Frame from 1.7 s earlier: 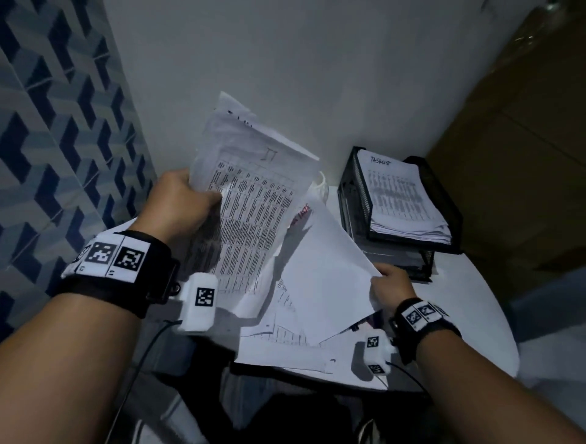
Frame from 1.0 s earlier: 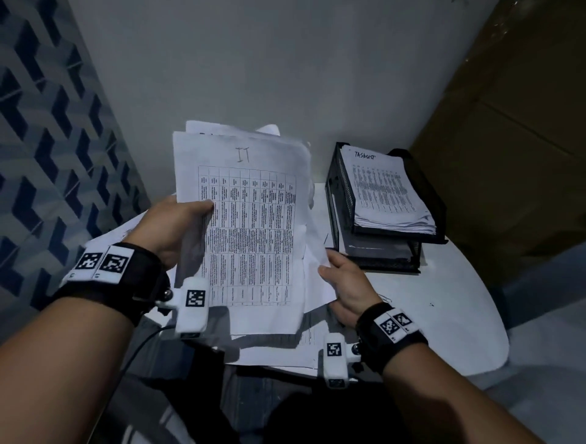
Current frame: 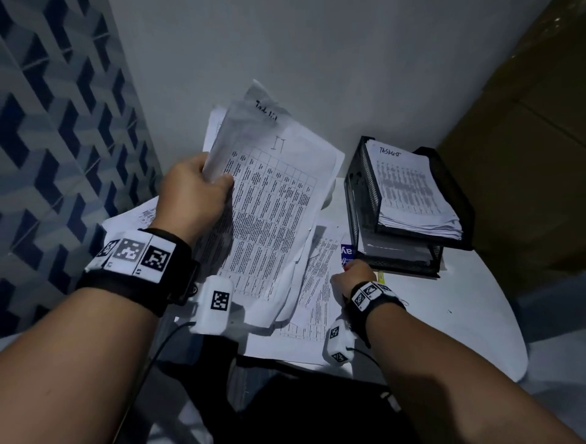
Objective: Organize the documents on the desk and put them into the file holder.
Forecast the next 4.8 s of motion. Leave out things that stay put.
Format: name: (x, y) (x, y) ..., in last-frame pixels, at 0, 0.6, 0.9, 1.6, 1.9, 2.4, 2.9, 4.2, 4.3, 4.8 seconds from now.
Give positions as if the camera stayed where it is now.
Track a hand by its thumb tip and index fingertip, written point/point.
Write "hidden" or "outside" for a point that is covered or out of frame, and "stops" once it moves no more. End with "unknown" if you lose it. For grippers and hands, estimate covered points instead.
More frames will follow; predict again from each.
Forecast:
stack of printed papers: (264, 212) (266, 212) (249, 219) (282, 227) (267, 214) (240, 204) (239, 208) (263, 196) (264, 205) (334, 247)
sheet with black HR heading: (311, 293) (359, 270) (422, 228) (296, 232) (268, 217) (232, 199) (230, 201) (290, 196) (301, 201) hidden
sheet with red H.R heading: hidden hidden (299, 248) (299, 248) (299, 248) (299, 248) (298, 245) (413, 187) (388, 222) (341, 248)
left hand: (229, 171)/(225, 172) (240, 186)/(237, 187) (224, 185)/(221, 188) (248, 162)/(254, 188) (227, 195)/(236, 183) (199, 184)/(210, 171) (201, 186)/(211, 174) (236, 176)/(240, 172) (249, 183)/(255, 180) (299, 208)/(306, 201)
right hand: (342, 284)/(343, 278) (398, 246)/(391, 244) (429, 227)/(433, 227) (330, 224)/(336, 218) (324, 229)/(328, 223) (312, 254)/(314, 255) (313, 245)/(312, 250) (515, 111)/(539, 114) (487, 140)/(504, 144) (406, 201)/(413, 197)

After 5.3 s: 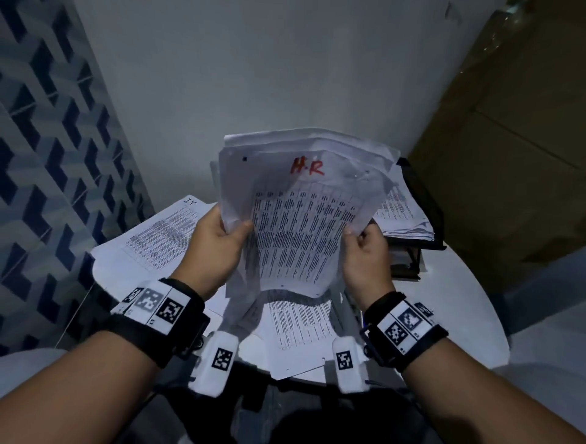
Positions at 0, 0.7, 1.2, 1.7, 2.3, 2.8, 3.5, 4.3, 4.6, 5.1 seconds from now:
stack of printed papers: (298, 229) (277, 266) (280, 255) (380, 265) (368, 254) (376, 254) hidden hidden hidden hidden
sheet with red H.R heading: (300, 229) (280, 266) (280, 255) (380, 265) hidden hidden hidden hidden hidden hidden
sheet with small Admin heading: (300, 330) (300, 330) (300, 330) (300, 330) (300, 330) (300, 330) (315, 301) (251, 254) (247, 254) (235, 249)
printed sheet without heading: hidden hidden hidden hidden hidden hidden (269, 320) (307, 302) (307, 301) (330, 276)
left hand: (247, 220)/(251, 209) (240, 227)/(242, 233) (235, 222)/(235, 222) (252, 243)/(255, 246) (253, 247)/(255, 251) (250, 244)/(253, 248) (249, 246)/(251, 250) (228, 238)/(224, 248) (228, 236)/(224, 246) (207, 233)/(212, 239)
right hand: (347, 227)/(343, 231) (332, 260)/(344, 246) (333, 296)/(325, 288) (409, 292)/(403, 288) (401, 254)/(391, 254) (376, 262)/(367, 265) (368, 290)/(356, 288) (342, 286)/(344, 281) (330, 286)/(337, 293) (385, 259)/(378, 253)

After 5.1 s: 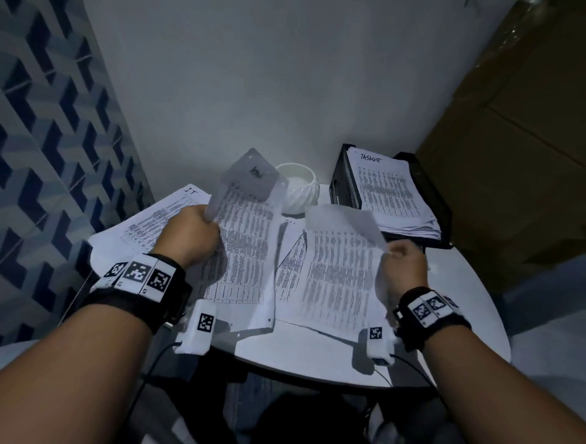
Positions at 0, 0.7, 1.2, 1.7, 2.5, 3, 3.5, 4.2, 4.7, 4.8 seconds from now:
sheet with small Admin heading: (243, 243) (268, 209) hidden hidden hidden hidden hidden hidden hidden hidden
printed sheet without heading: (337, 273) (309, 260) (243, 245) (201, 221) (177, 217) (182, 225) (180, 224) (209, 230) hidden hidden
sheet with IT heading: (275, 245) (275, 245) (275, 245) (275, 245) (211, 226) (205, 227) (193, 221) (271, 233) (155, 195) (163, 197)
left hand: (211, 225)/(216, 230) (263, 221)/(268, 241) (222, 215)/(216, 222) (178, 201)/(176, 207) (149, 196)/(149, 198) (149, 202)/(161, 200) (146, 202)/(157, 201) (178, 201)/(179, 215) (222, 177)/(214, 227) (230, 200)/(222, 220)
right hand: (392, 257)/(385, 250) (355, 246)/(353, 244) (309, 243)/(313, 239) (273, 258)/(274, 260) (245, 269)/(283, 250) (240, 274)/(279, 246) (250, 268)/(272, 237) (340, 269)/(333, 260) (289, 255)/(284, 240) (284, 252)/(278, 238)

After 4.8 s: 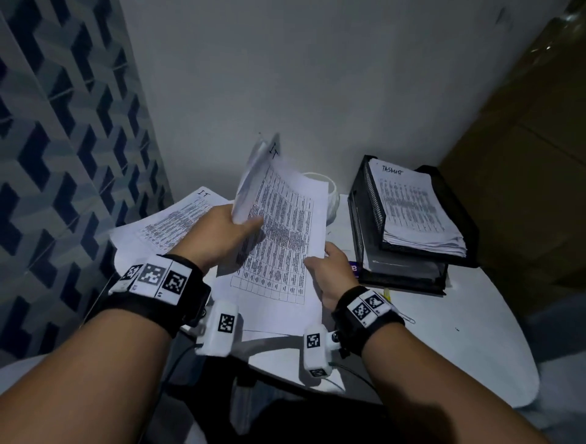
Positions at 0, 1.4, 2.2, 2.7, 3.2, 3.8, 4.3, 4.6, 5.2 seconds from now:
sheet with IT heading: (277, 240) (237, 229) (274, 220) (273, 213) (278, 222) (277, 231) (305, 228) (326, 218) hidden
sheet with blue ADMIN heading: hidden (289, 265) (365, 234) (332, 266) (325, 260) (324, 263) (349, 265) (369, 258) (408, 237)
sheet with IT heading: (169, 227) (169, 227) (169, 227) (169, 227) (184, 226) (226, 319) (246, 321) (249, 243) (303, 243)
left hand: (261, 212)/(251, 232) (216, 217)/(213, 225) (261, 213)/(259, 226) (257, 213)/(255, 251) (196, 258)/(186, 255) (215, 282)/(202, 274) (235, 307)/(217, 304) (220, 237)/(214, 238) (262, 234)/(268, 236)
right hand: (307, 264)/(301, 250) (291, 272)/(316, 254) (394, 236)/(389, 231) (355, 265)/(349, 261) (344, 262)/(357, 260) (344, 265)/(348, 261) (365, 268)/(371, 266) (382, 262)/(388, 260) (372, 265)/(366, 244)

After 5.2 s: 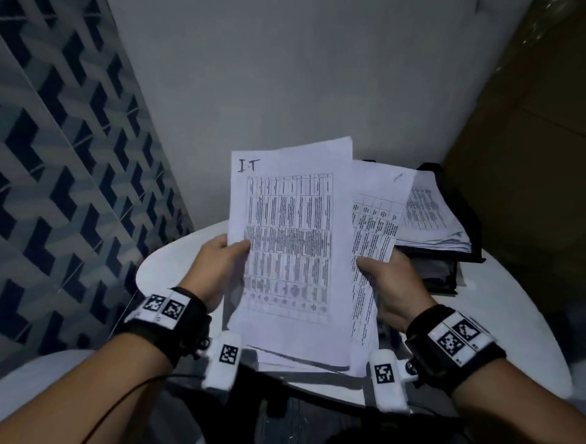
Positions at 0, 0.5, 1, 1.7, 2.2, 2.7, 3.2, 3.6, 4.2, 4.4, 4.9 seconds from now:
sheet with blue ADMIN heading: (375, 233) (368, 218) hidden hidden hidden hidden hidden hidden hidden hidden hidden
sheet with IT heading: (288, 249) (289, 232) (280, 273) (280, 281) (284, 286) (278, 261) (276, 264) (281, 265) (281, 248) (325, 264) (391, 266)
left hand: (247, 242)/(254, 244) (253, 245)/(256, 229) (240, 268)/(250, 251) (232, 250)/(241, 248) (236, 245)/(236, 231) (238, 216)/(242, 202) (236, 256)/(242, 232) (250, 244)/(257, 245) (244, 232)/(233, 243) (268, 240)/(267, 245) (276, 269)/(277, 273)
right hand: (355, 265)/(348, 245) (334, 247)/(340, 267) (326, 264)/(328, 251) (351, 238)/(338, 247) (342, 252)/(327, 244) (334, 231)/(326, 221) (320, 263)/(316, 240) (326, 264)/(321, 243) (339, 298)/(335, 282) (372, 314)/(367, 302) (419, 304)/(417, 304)

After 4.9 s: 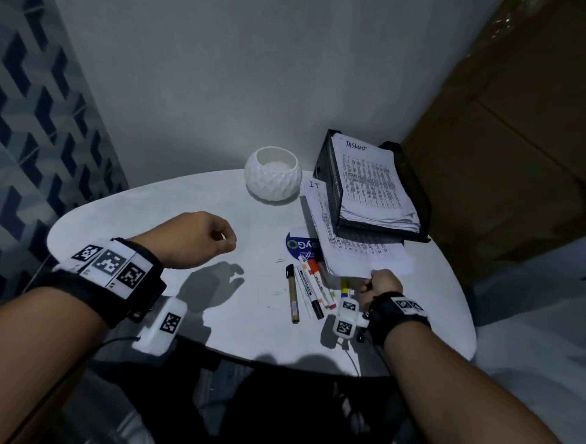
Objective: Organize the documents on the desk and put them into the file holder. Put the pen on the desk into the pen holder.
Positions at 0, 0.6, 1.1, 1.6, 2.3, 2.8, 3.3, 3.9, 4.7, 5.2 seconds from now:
round white pen holder: (273, 174) (273, 174) (273, 174) (253, 170) (262, 276) (264, 270) (254, 263) (237, 267) (270, 312) (266, 276)
gold marker with black cap: (292, 293) (292, 293) (292, 293) (292, 293) (292, 293) (292, 293) (292, 293) (293, 280) (268, 287) (261, 273)
white marker with black cap: (309, 293) (309, 293) (309, 293) (309, 293) (309, 293) (309, 293) (314, 274) (297, 275) (270, 294) (273, 279)
left hand: (235, 241)/(235, 245) (230, 237)/(235, 241) (222, 228)/(227, 232) (203, 209)/(208, 212) (242, 288)/(246, 268) (234, 277)/(231, 259) (239, 276)/(238, 256) (229, 280)/(228, 261) (245, 317)/(254, 299) (241, 290)/(243, 275)
right hand: (370, 279)/(369, 278) (373, 246)/(370, 246) (276, 201)/(272, 196) (269, 193)/(269, 183) (277, 285)/(265, 268) (322, 293)/(315, 285) (320, 289)/(314, 270) (296, 296)/(301, 283) (283, 302)/(262, 289) (353, 274)/(346, 272)

